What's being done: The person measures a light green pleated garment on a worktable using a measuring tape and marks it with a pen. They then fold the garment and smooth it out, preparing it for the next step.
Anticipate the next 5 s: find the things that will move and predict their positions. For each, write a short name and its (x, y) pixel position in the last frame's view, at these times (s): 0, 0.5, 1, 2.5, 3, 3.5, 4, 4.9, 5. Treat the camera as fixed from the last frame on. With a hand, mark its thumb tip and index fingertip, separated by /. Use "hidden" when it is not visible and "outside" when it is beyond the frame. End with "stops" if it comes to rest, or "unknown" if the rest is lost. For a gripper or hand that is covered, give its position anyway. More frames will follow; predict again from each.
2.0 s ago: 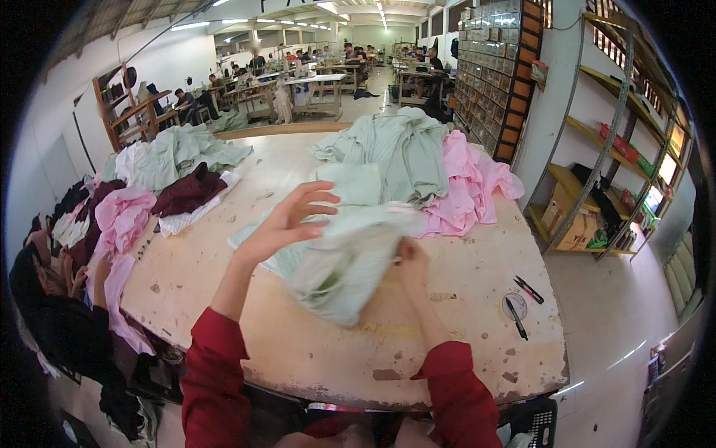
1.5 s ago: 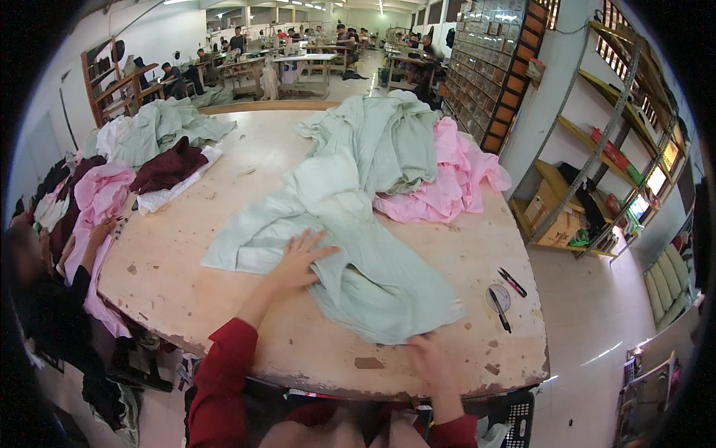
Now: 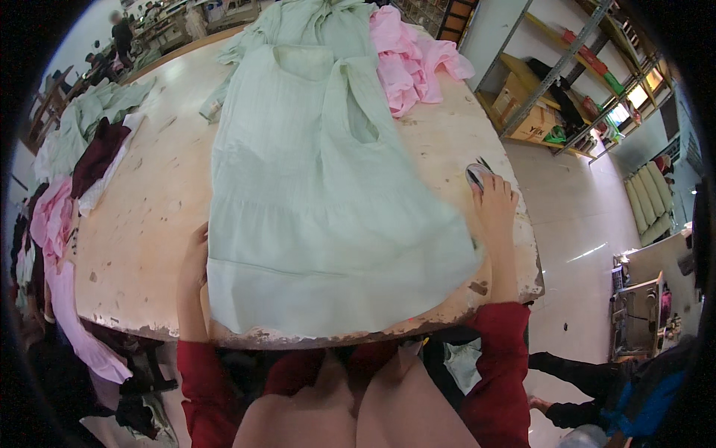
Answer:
light green pleated sleeveless garment: (324, 196) (318, 197) (318, 213) (321, 195) (308, 197) (307, 212) stops
left hand: (220, 229)/(225, 222) (208, 212)/(216, 208) (214, 304)/(191, 265) (223, 300)/(213, 287) (227, 294)/(228, 284) (212, 292)/(205, 284) (197, 289)/(193, 275) (237, 274)/(233, 263) (241, 280)/(231, 267)
right hand: (472, 192)/(482, 178) (474, 205)/(481, 207) (402, 258)/(402, 226) (267, 244)/(275, 232) (373, 221)/(377, 222) (387, 254)/(386, 248) (367, 268)/(359, 263) (344, 292)/(331, 287) (341, 292)/(327, 287)

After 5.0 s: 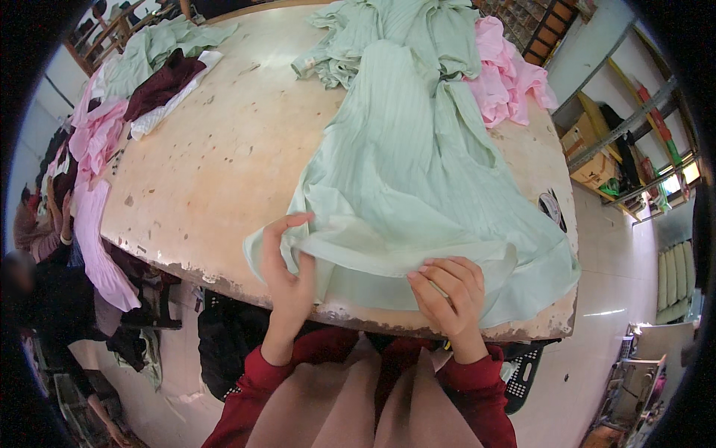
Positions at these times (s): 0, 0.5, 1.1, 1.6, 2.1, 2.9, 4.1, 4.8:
light green pleated sleeveless garment: (403, 190) (407, 188) (408, 183) (435, 166) (435, 166) (438, 169) (428, 180) (415, 185)
left hand: (313, 242)/(307, 226) (312, 243)/(318, 247) (353, 228)/(349, 221) (365, 136)/(364, 141) (425, 204)/(434, 188) (421, 187)/(439, 172) (387, 123)/(387, 138) (434, 173)/(433, 175)
right hand: (417, 281)/(410, 273) (444, 257)/(442, 250) (427, 240)/(421, 248) (488, 237)/(486, 237) (469, 238)/(472, 229) (487, 258)/(497, 252) (483, 260)/(483, 254) (470, 247)/(476, 235)

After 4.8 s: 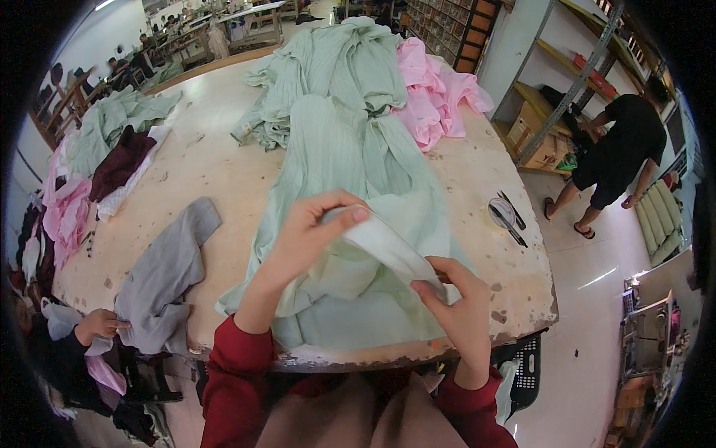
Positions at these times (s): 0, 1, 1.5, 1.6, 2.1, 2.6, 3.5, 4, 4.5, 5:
light green pleated sleeveless garment: (352, 235) (359, 235) (362, 234) (364, 234) (363, 231) (378, 246) (358, 243) (341, 235) (345, 236) (340, 248)
left hand: (365, 221)/(367, 222) (336, 194)/(342, 200) (319, 174)/(319, 173) (340, 196)/(325, 182) (402, 308)/(401, 304) (398, 314)/(402, 310) (341, 316)/(345, 315) (316, 326)/(317, 317) (303, 327)/(304, 325) (296, 333)/(298, 325)
right hand: (419, 277)/(422, 265) (426, 298)/(431, 289) (433, 276)/(434, 273) (433, 260)/(431, 258) (523, 261)/(520, 254) (483, 309)/(498, 301) (489, 302)/(490, 293) (402, 299)/(400, 293) (417, 298)/(416, 296) (324, 327)/(316, 311)

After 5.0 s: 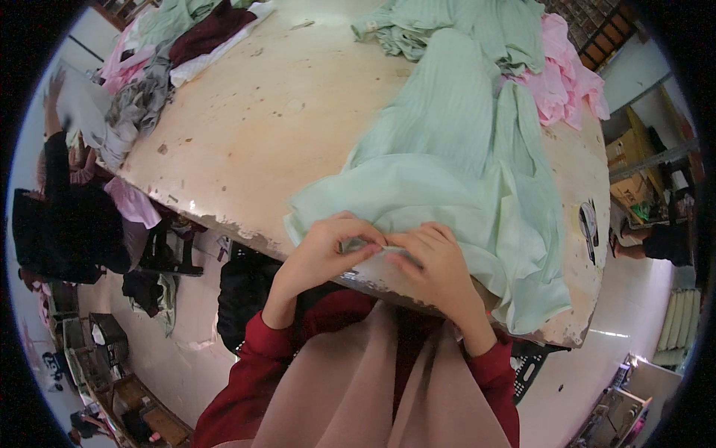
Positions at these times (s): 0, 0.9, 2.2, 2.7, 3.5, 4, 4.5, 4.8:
light green pleated sleeveless garment: (453, 179) (433, 199) (448, 220) (431, 235) (450, 250) (453, 256) (435, 223) (454, 204)
left hand: (371, 248)/(376, 240) (267, 229)/(266, 224) (417, 232)/(458, 242) (383, 204)/(427, 202) (424, 124)/(456, 146) (431, 151)/(444, 154) (345, 121)/(346, 125) (293, 38)/(310, 37)
right hand: (406, 253)/(405, 234) (461, 320)/(462, 310) (548, 323)/(571, 317) (456, 267)/(463, 255) (503, 264)/(494, 250) (568, 189)/(549, 160) (532, 204)/(531, 191) (618, 197)/(622, 182)

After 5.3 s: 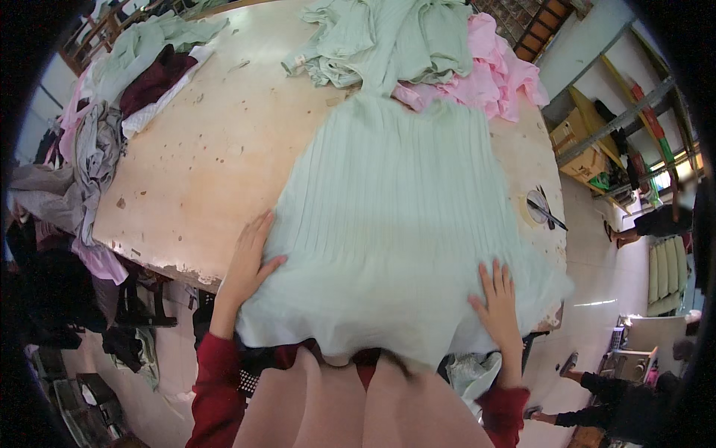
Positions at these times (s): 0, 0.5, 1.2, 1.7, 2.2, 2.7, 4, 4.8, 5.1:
light green pleated sleeveless garment: (392, 230) (388, 251) (412, 220) (408, 220) (392, 235) (375, 251) (381, 264) (373, 257) (375, 256)
left hand: (283, 254)/(270, 213) (287, 215)/(288, 226) (396, 130)/(379, 152) (381, 119)/(379, 133) (355, 126)/(351, 121) (276, 205)/(277, 203) (251, 290)/(245, 282) (339, 262)/(314, 226) (339, 262)/(315, 226)
right hand: (472, 296)/(483, 264) (369, 124)/(378, 113) (416, 122)/(412, 128) (430, 112)/(424, 112) (425, 127)/(430, 122) (344, 163)/(350, 141) (304, 216)/(303, 211) (334, 188)/(327, 158) (333, 187)/(328, 154)

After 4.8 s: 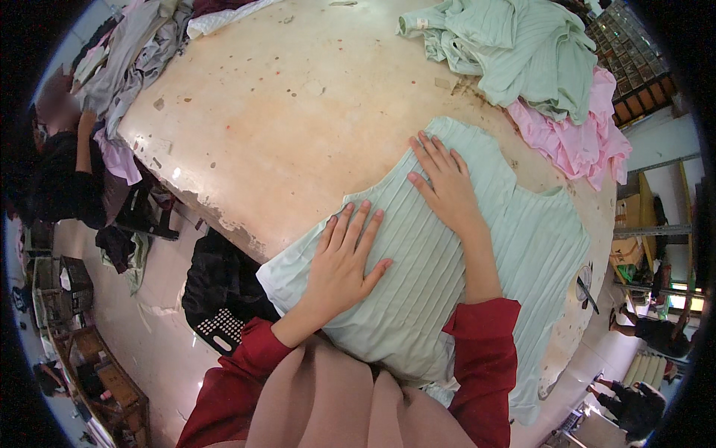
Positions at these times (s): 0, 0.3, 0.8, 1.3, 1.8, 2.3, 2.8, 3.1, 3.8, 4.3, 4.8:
light green pleated sleeveless garment: (425, 269) (428, 270) (431, 259) (424, 270) (432, 252) (432, 244) (431, 245) (432, 246) (431, 247) (435, 248) (424, 254)
left hand: (388, 260)/(377, 211) (388, 260)/(378, 212) (385, 263)/(379, 214) (337, 269)/(339, 234) (421, 126)/(413, 140) (415, 116)/(413, 123) (411, 135)/(418, 122) (411, 135)/(416, 125) (409, 133)/(413, 126) (409, 135)/(418, 126) (391, 112)/(395, 103)
right hand: (411, 176)/(416, 140) (411, 176)/(420, 138) (429, 156)/(435, 123) (483, 138)/(483, 131) (477, 143)/(470, 152) (474, 158)/(477, 159) (478, 154)/(478, 152) (477, 156)/(479, 156) (478, 155)/(481, 157) (483, 155)/(485, 153) (473, 176)/(474, 170)

